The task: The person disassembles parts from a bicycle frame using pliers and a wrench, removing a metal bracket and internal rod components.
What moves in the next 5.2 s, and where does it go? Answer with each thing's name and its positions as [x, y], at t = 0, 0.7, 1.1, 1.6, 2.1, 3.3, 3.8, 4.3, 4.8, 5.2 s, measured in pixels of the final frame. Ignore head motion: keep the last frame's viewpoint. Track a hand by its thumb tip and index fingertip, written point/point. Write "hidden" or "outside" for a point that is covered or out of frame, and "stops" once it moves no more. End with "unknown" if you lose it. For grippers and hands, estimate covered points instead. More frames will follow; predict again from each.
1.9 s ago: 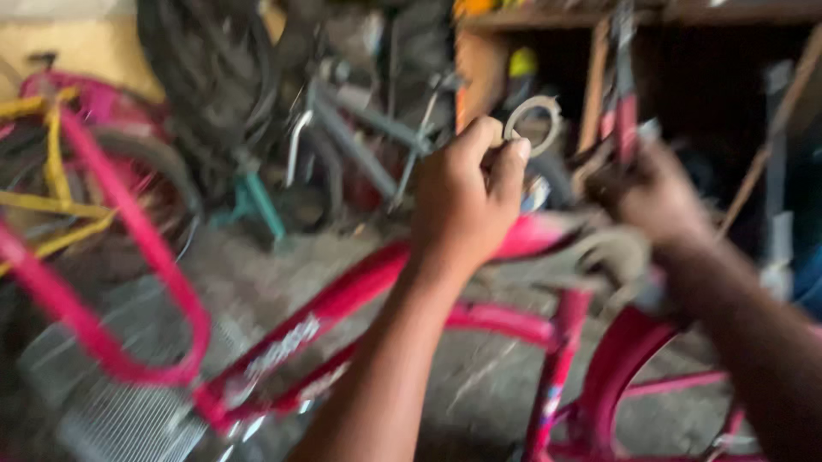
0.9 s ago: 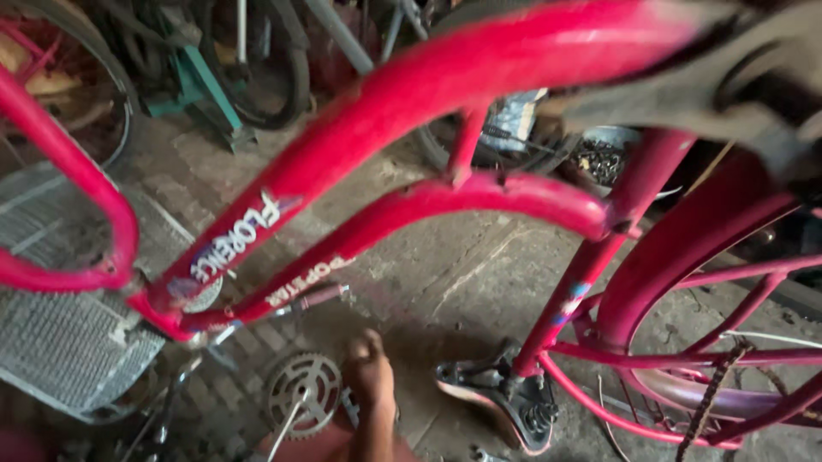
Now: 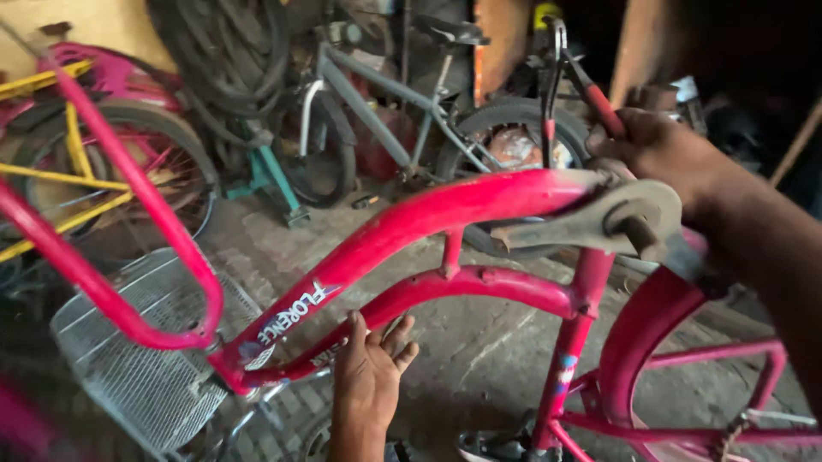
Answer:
red and black handled pliers: [578, 103] [630, 114] [711, 116] [664, 126] [716, 104] [774, 87] [785, 124] outside [799, 262] [819, 250]
left hand: [349, 320]/[377, 313] [343, 288]/[373, 282] [513, 315]/[497, 303] [755, 386]/[644, 342] outside [688, 416]/[714, 410] [740, 157]/[673, 163] [818, 139]/[804, 164] [699, 207]/[710, 217] [802, 247]/[722, 232]
right hand: [593, 155]/[592, 138] [615, 165]/[614, 166] [671, 164]/[664, 152] [647, 179]/[650, 166] [696, 174]/[690, 153] [780, 179]/[758, 165] outside outside outside outside

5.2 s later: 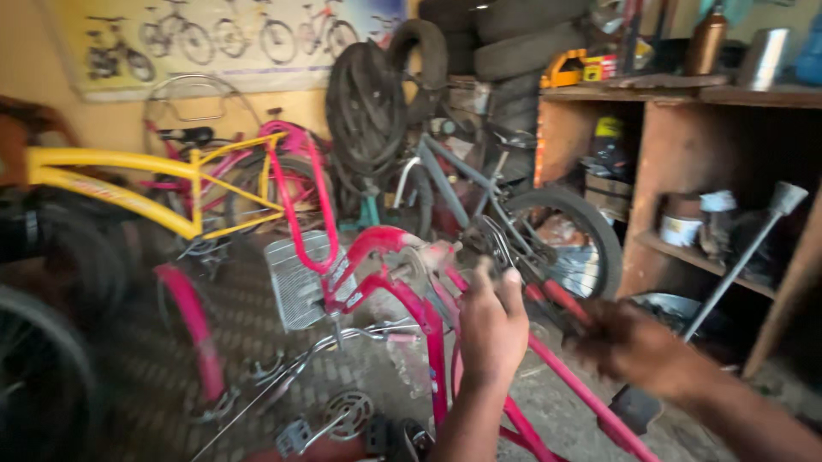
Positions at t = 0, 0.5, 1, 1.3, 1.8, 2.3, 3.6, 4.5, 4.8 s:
red and black handled pliers: [537, 285] [531, 275] [557, 287] [563, 266] [529, 242] [514, 217] [481, 191] [484, 182] [478, 188]
left hand: [511, 275]/[487, 261] [535, 314]/[515, 253] [540, 300]/[538, 248] [538, 290]/[534, 230] [523, 287]/[490, 245] [520, 288]/[489, 260] [451, 278]/[466, 274] [404, 259]/[394, 263] [399, 267]/[397, 284]
right hand: [560, 346]/[564, 329] [556, 317]/[565, 307] [623, 337]/[622, 287] [584, 274]/[626, 266] [577, 209]/[587, 223] [587, 164]/[556, 166] [532, 124]/[481, 133] [508, 122]/[482, 125] [485, 137]/[478, 122]

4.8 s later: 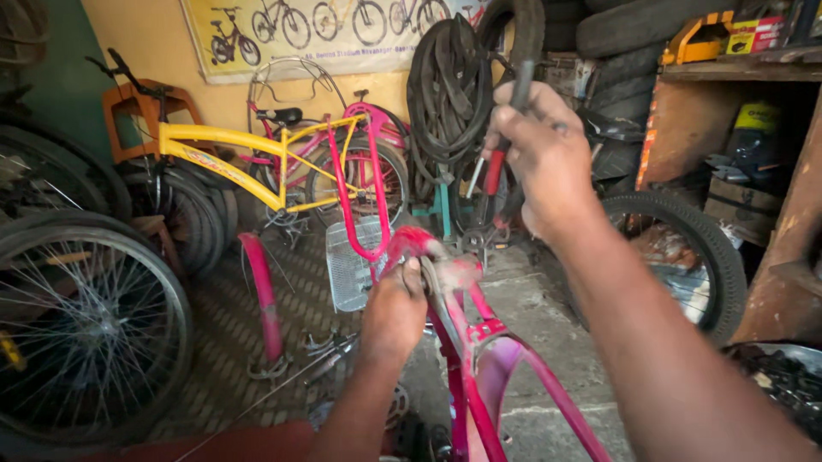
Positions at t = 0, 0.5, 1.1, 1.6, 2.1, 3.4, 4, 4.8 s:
red and black handled pliers: [498, 177] [491, 173] [505, 177] [523, 208] [498, 167] [487, 165] [513, 186] [490, 156]
left hand: [413, 261]/[415, 278] [402, 261]/[412, 271] [404, 261]/[418, 283] [403, 262]/[415, 276] [411, 260]/[420, 279] [408, 260]/[421, 278] [406, 260]/[416, 284] [512, 156]/[480, 128]
right hand: [508, 110]/[504, 91] [499, 104]/[492, 94] [527, 125]/[520, 93] [549, 165]/[554, 122] [504, 100]/[500, 77] [481, 59]/[478, 82] [538, 137]/[536, 101] [461, 76]/[457, 69]

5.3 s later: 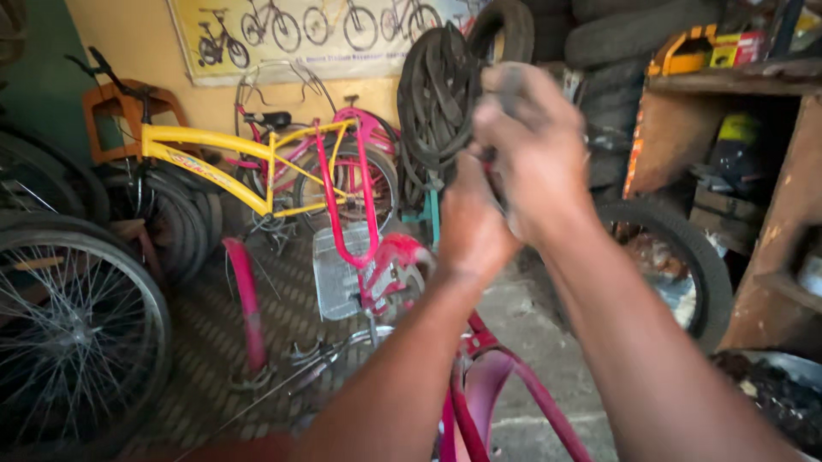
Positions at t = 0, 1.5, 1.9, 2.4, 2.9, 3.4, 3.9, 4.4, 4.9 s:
red and black handled pliers: [496, 177] [464, 144] [549, 220] [471, 151] [511, 173] [539, 200] [471, 145] [562, 251] [483, 138]
left hand: [532, 188]/[489, 152] [507, 158]/[456, 133] [548, 224]/[538, 175] [519, 165]/[464, 141] [541, 180]/[494, 148] [548, 209]/[520, 154] [511, 151]/[464, 140] [550, 241]/[554, 192] [523, 149]/[475, 135]
right hand: [487, 121]/[495, 91] [438, 93]/[440, 63] [549, 199]/[572, 128] [453, 98]/[453, 65] [501, 121]/[505, 64] [532, 150]/[552, 102] [452, 86]/[454, 58] [572, 220]/[611, 160] [464, 76]/[466, 55]

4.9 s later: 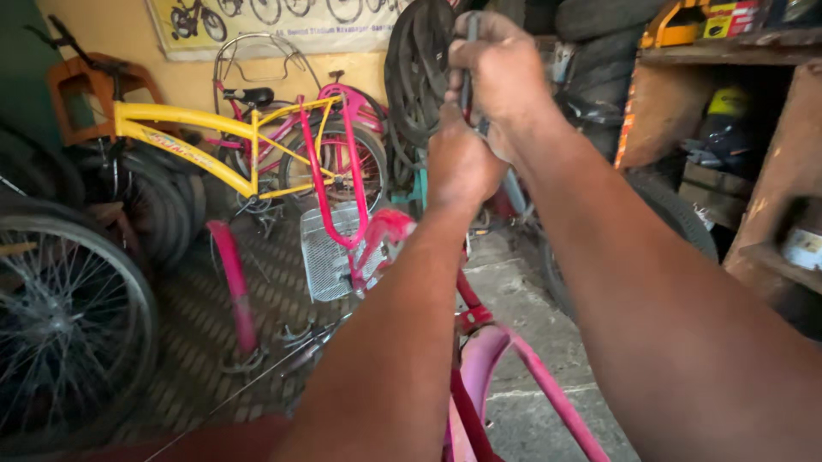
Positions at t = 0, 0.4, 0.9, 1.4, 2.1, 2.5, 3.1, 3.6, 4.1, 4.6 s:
red and black handled pliers: [471, 113] [539, 223] [468, 108] [538, 165] [567, 210] [487, 143] [507, 152] [538, 188] [464, 131] [503, 190]
left hand: [514, 124]/[463, 111] [523, 223]/[529, 167] [507, 122]/[456, 101] [555, 180]/[521, 139] [546, 225]/[550, 165] [407, 227]/[398, 226] [391, 241]/[397, 241] [399, 242]/[401, 241] [394, 234]/[392, 232] [400, 239]/[396, 234]
right hand: [451, 45]/[454, 22] [559, 185]/[600, 135] [447, 37]/[449, 22] [541, 102]/[554, 53] [594, 174]/[624, 128] [473, 50]/[473, 38] [521, 71]/[532, 29] [577, 135]/[609, 77] outside/[452, 27] [612, 101]/[580, 86]

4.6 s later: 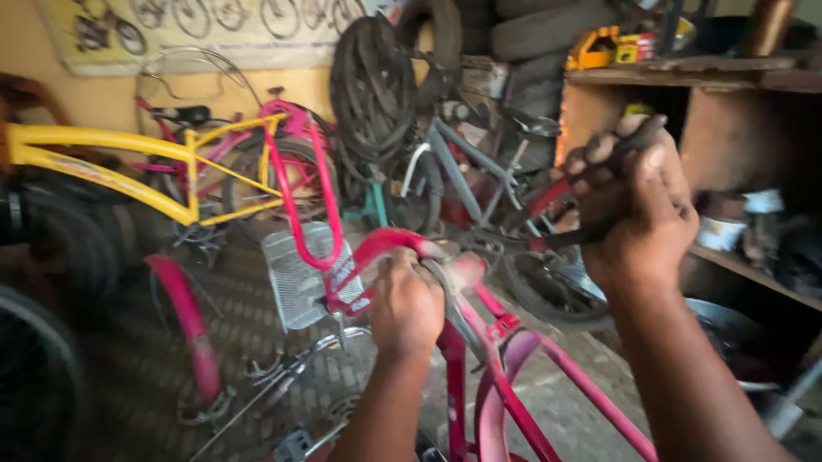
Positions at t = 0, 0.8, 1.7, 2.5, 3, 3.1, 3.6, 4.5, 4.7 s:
red and black handled pliers: [550, 216] [579, 239] [552, 201] [568, 221] [501, 165] [529, 179] [493, 164] [495, 161] [534, 183]
right hand: [655, 140]/[616, 125] [640, 183]/[653, 159] [605, 124]/[592, 98] [614, 172]/[624, 122] [507, 73]/[499, 69] [560, 105]/[555, 80] [508, 64]/[496, 76] [518, 47]/[502, 72] [605, 96]/[589, 96]

